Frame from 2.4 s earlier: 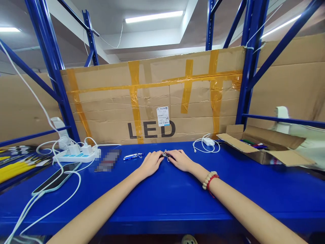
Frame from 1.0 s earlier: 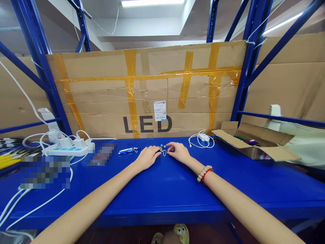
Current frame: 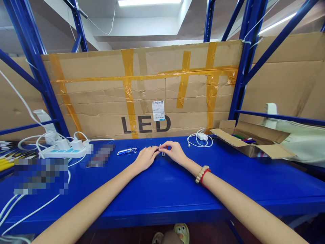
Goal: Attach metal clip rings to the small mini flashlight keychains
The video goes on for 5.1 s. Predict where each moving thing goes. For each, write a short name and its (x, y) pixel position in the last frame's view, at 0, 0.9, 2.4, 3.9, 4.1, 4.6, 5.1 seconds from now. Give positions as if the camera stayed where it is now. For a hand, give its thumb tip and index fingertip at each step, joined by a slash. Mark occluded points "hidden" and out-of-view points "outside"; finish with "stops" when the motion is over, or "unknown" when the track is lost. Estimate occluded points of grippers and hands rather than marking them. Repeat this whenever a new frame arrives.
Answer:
left hand: (159, 151)/(159, 152) (158, 152)/(159, 152) (158, 154)/(157, 155) (163, 156)/(162, 156) (163, 156)/(162, 156) (162, 156)/(161, 156) (161, 154)/(159, 155)
right hand: (160, 149)/(159, 148) (159, 152)/(158, 152) (160, 157)/(160, 148) (169, 151)/(169, 152) (168, 152)/(169, 152) stops

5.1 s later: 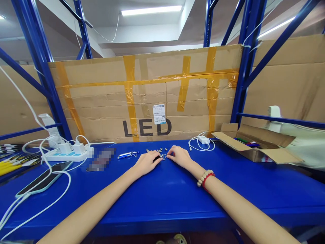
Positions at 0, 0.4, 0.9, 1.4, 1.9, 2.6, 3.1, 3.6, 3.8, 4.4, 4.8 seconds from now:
black mini flashlight: (157, 158) (157, 155) (157, 155) (151, 149) (153, 151) (154, 153) (154, 153) (154, 155) (154, 155) (156, 154) (155, 152)
left hand: (162, 158)/(160, 159) (161, 157)/(160, 156) (161, 157)/(161, 157) (154, 148)/(153, 151) (156, 150)/(154, 154) (157, 151)/(154, 155) (158, 152)/(155, 156) (160, 154)/(159, 157) (160, 154)/(159, 157) (160, 154)/(160, 154) (159, 154)/(158, 149)
right hand: (168, 155)/(168, 156) (161, 150)/(160, 150) (160, 154)/(161, 154) (160, 161)/(158, 151) (166, 156)/(159, 151) (163, 159)/(161, 158) (163, 159)/(165, 159) (159, 153)/(159, 153) (160, 153)/(158, 154) (169, 149)/(166, 146) (164, 155)/(162, 150)

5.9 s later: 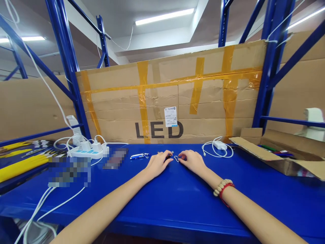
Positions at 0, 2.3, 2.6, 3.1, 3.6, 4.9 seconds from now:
metal clip ring: (176, 159) (189, 162) (189, 162) (189, 162) hidden (177, 160)

